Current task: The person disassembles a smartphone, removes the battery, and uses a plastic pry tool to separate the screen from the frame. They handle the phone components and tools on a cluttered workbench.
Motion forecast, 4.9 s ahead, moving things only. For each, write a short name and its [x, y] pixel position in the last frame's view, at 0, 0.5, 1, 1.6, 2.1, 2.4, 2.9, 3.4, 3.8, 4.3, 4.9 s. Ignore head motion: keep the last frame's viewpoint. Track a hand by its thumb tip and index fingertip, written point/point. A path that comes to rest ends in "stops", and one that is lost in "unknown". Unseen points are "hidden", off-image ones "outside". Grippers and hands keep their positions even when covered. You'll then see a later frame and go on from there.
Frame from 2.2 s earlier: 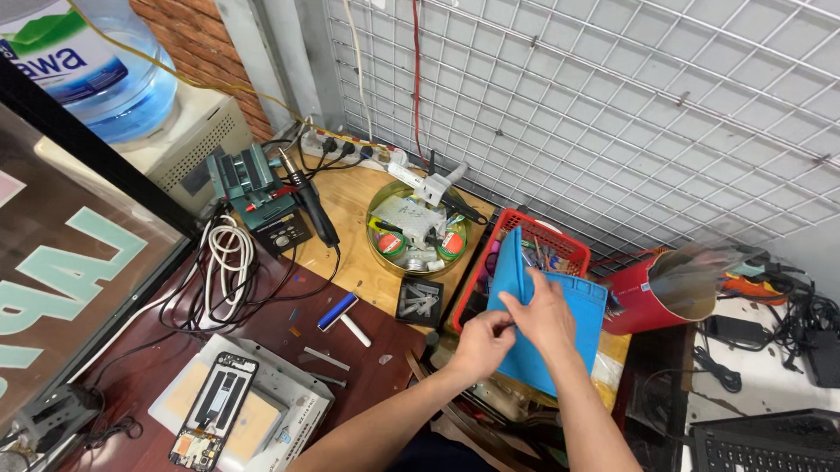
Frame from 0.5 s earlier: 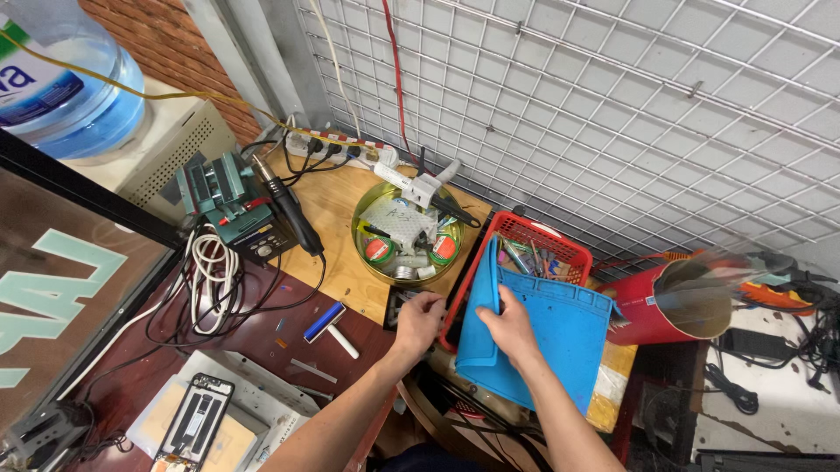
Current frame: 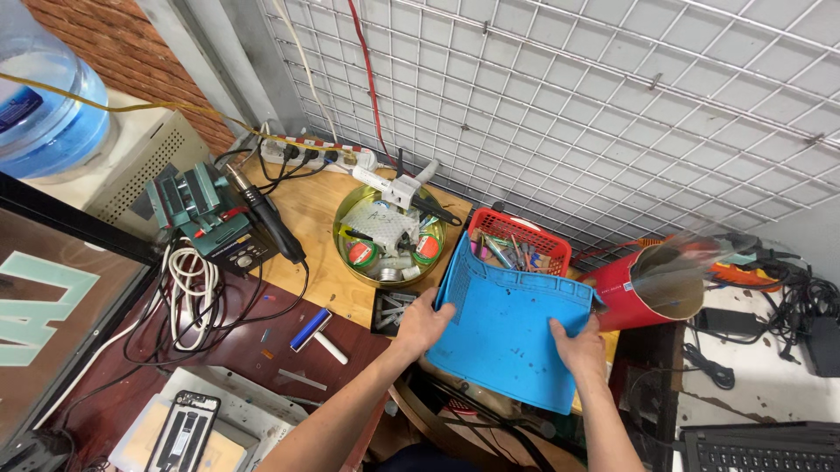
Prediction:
blue silicone mat: [509, 328] [513, 292] [500, 307] [511, 298] [485, 301] [478, 300] [479, 299] [475, 304] [501, 321] [355, 450] [355, 450]
small pink blade packet: hidden hidden hidden hidden hidden hidden hidden [554, 274] [537, 254] [419, 306] outside
left hand: [450, 303]/[443, 298] [456, 262]/[469, 243] [447, 287]/[458, 268] [461, 318]/[463, 272] [480, 323]/[458, 272] [455, 317]/[449, 269] [452, 313]/[451, 269] [472, 312]/[472, 270] [478, 309]/[440, 277] [403, 306]/[410, 305] outside
right hand: [549, 321]/[593, 314] [536, 253]/[543, 247] [551, 272]/[562, 263] [551, 286]/[549, 277] [518, 292]/[510, 284] [533, 290]/[535, 293] [524, 315]/[531, 299] [562, 270]/[566, 268] [549, 255]/[551, 250] [439, 302]/[430, 287] [191, 463]/[182, 461]

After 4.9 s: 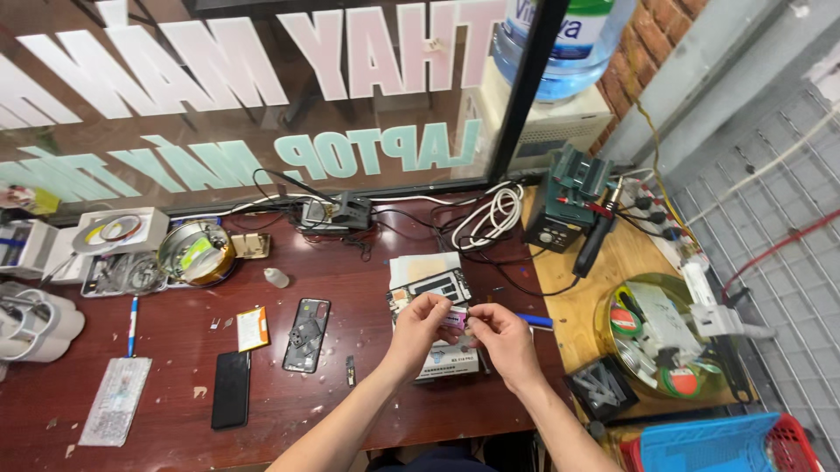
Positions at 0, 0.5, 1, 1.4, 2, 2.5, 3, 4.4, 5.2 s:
blue silicone mat: [709, 448] [709, 448] [709, 448] [709, 448] outside outside outside outside outside
small pink blade packet: [455, 317] [388, 294] [384, 291] [437, 308] [584, 418] hidden hidden hidden hidden
left hand: [448, 299]/[452, 306] [400, 291]/[395, 286] [372, 279]/[390, 275] [435, 300]/[437, 300] [603, 410]/[609, 402] outside [704, 448]/[694, 435] [710, 449]/[701, 441] [729, 461]/[723, 450]
right hand: [471, 320]/[465, 313] [411, 309]/[406, 303] [391, 301]/[392, 291] [446, 314]/[456, 295] outside outside outside outside outside

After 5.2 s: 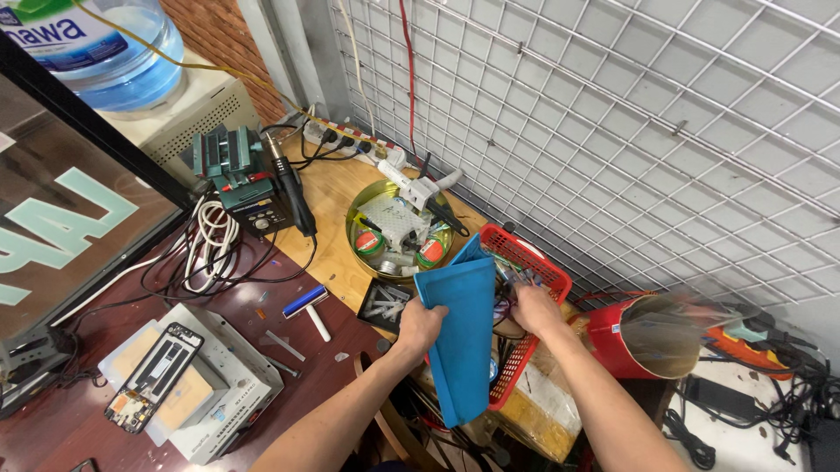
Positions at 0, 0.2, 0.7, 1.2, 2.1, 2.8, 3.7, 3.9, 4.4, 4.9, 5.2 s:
blue silicone mat: [462, 334] [465, 329] [464, 297] stops
small pink blade packet: hidden hidden [475, 332] [327, 373] [80, 432] stops
pink and white paper blade wrapper: hidden hidden [526, 292] [323, 340] [97, 442] outside outside outside outside outside outside
left hand: [445, 308]/[444, 299] [454, 307]/[455, 299] [487, 290]/[485, 302] [306, 354]/[311, 352] [12, 463]/[22, 450] outside outside outside outside outside outside
right hand: [516, 308]/[516, 298] [514, 311]/[523, 303] [536, 293]/[531, 294] [323, 351]/[316, 339] [81, 445]/[84, 430] outside outside outside outside outside outside

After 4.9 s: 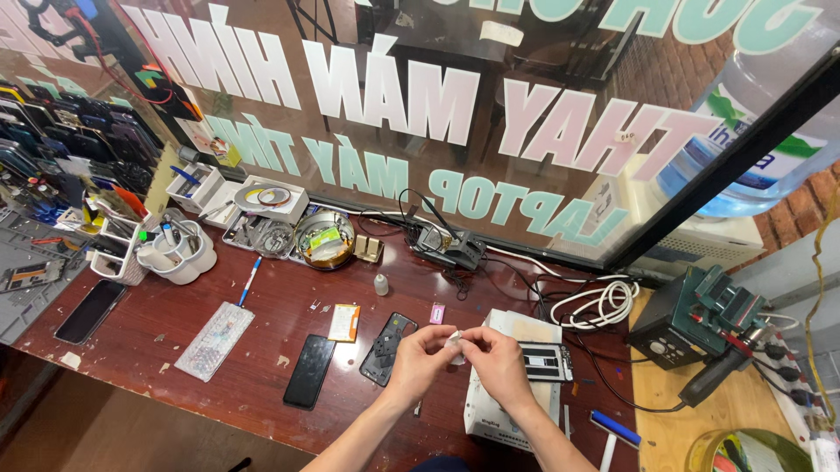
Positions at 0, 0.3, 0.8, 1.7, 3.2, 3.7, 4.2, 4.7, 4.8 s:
pink and white paper blade wrapper: [455, 341] [450, 341] [442, 333] [429, 321] stops
thin razor blade: hidden [456, 348] [449, 351] [592, 378] [561, 358] [580, 359] [561, 358] stops
left hand: [456, 345]/[457, 331] [453, 344]/[457, 330] [443, 347]/[447, 346] [478, 385]/[503, 349] [519, 340]/[501, 326] [520, 332]/[502, 325] stops
right hand: [461, 341]/[459, 337] [461, 339]/[457, 339] [456, 353]/[458, 349] [590, 385]/[592, 380] [563, 363]/[563, 355] [583, 363]/[585, 356] [564, 361]/[567, 358] stops

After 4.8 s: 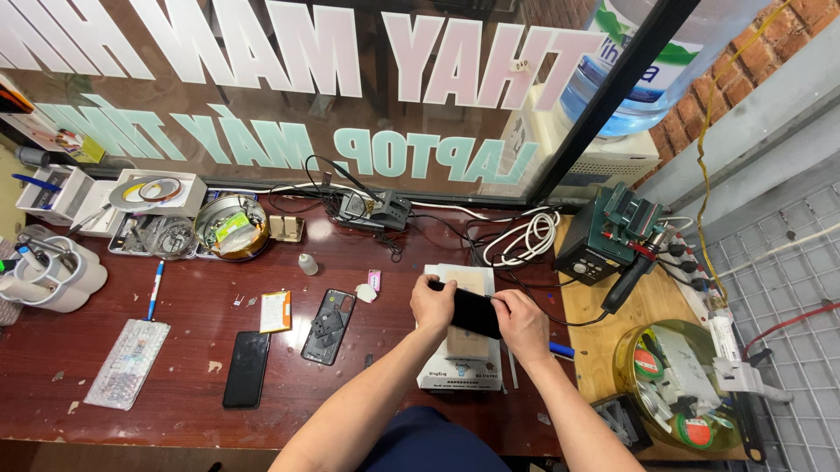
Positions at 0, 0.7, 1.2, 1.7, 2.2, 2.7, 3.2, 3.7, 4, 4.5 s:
thin razor blade: [491, 298] [499, 300] [497, 300] [483, 293] [472, 290] [472, 290] [472, 290] [472, 293] [473, 293] [499, 296]
right hand: [495, 300]/[497, 296] [502, 301]/[503, 299] [501, 302]/[501, 300] [488, 297]/[489, 294] [477, 294]/[480, 293] [477, 293]/[481, 292] [478, 293]/[481, 292] [477, 301]/[477, 294] [476, 297]/[477, 293] [503, 299]/[501, 292]

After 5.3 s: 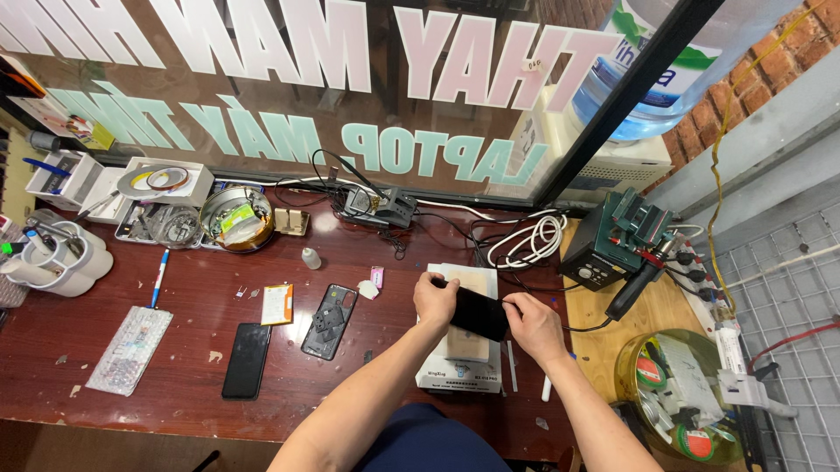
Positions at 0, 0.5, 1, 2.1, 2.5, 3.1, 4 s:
thin razor blade: [503, 302] [502, 303] [502, 303] [483, 293] stops
right hand: [506, 304]/[507, 300] [505, 305]/[506, 301] [506, 306]/[507, 302] [486, 297]/[491, 295] stops

